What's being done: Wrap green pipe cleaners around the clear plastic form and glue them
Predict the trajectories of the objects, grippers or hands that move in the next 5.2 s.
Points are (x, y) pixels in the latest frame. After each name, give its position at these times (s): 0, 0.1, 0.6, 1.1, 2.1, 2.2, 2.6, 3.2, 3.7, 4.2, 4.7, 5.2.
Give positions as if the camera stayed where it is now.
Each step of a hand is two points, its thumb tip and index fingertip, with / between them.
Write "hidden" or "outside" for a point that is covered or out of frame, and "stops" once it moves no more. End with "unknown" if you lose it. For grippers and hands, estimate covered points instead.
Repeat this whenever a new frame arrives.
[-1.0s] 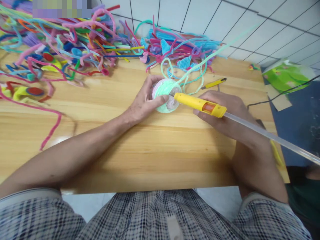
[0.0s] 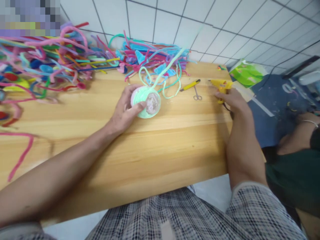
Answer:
left hand: (145, 105)/(141, 88) (145, 105)/(142, 89) (146, 105)/(144, 88) (147, 105)/(144, 89) (148, 108)/(143, 88) (147, 108)/(143, 89) (143, 108)/(142, 89) (147, 115)/(142, 88) (140, 104)/(142, 91) (142, 107)/(141, 90) (142, 108)/(142, 91) (144, 109)/(142, 92)
right hand: (213, 93)/(217, 95) (214, 100)/(223, 101) (147, 121)/(139, 104) (147, 113)/(142, 100) (147, 111)/(142, 100) (146, 113)/(142, 101) (144, 118)/(142, 98) (147, 113)/(141, 97) (144, 116)/(142, 99) (145, 113)/(142, 97) (148, 113)/(142, 95) (145, 118)/(146, 95)

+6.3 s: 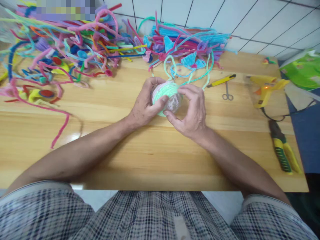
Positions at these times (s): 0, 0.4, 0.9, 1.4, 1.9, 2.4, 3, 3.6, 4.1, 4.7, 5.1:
right hand: (163, 114)/(175, 89) (164, 115)/(171, 91) (164, 112)/(171, 90) (163, 113)/(175, 89) (166, 112)/(169, 91) (166, 112)/(169, 90) (163, 119)/(170, 92) stops

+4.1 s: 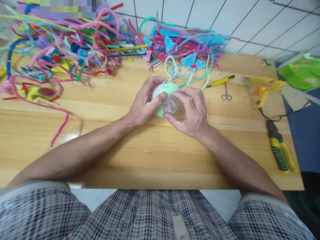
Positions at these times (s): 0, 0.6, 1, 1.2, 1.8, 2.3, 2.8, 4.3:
left hand: (165, 96)/(166, 84) (165, 100)/(164, 79) (166, 100)/(165, 80) (165, 99)/(165, 81) (163, 99)/(165, 78) (166, 104)/(168, 78) (167, 108)/(167, 78) (169, 109)/(169, 77)
right hand: (164, 118)/(170, 92) (164, 116)/(171, 92) (166, 114)/(168, 92) (165, 113)/(169, 91) (165, 114)/(169, 91) (167, 112)/(170, 89) (169, 109)/(168, 90) (170, 109)/(172, 89)

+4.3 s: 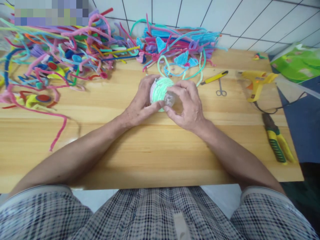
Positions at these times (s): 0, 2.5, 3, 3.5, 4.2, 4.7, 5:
yellow hot glue gun: (258, 81) (258, 81) (258, 81) (241, 87) (195, 101) (193, 102) (193, 102)
left hand: (163, 108)/(161, 77) (156, 96)/(156, 81) (158, 98)/(156, 79) (157, 94)/(155, 80) (157, 93)/(158, 80) (157, 97)/(158, 80) (157, 99)/(157, 80)

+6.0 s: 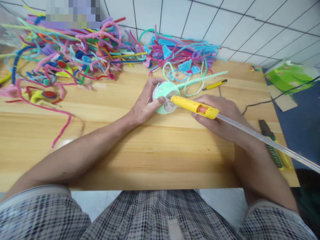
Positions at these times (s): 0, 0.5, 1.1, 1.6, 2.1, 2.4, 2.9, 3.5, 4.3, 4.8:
right hand: (192, 112)/(191, 113) (194, 111)/(192, 111) (193, 112)/(195, 114) (194, 111)/(195, 112) (194, 112)/(197, 114) (194, 112)/(199, 113) (192, 112)/(195, 113) (192, 112)/(194, 113) (193, 111)/(196, 112) (194, 110)/(196, 111)

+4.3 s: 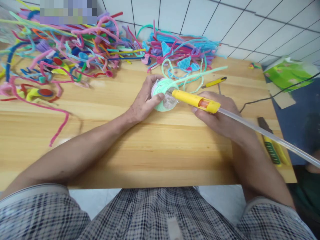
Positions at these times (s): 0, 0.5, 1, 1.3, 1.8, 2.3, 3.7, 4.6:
yellow hot glue gun: (197, 101) (198, 100) (197, 100) (198, 100) (198, 98) hidden (193, 103) (187, 108)

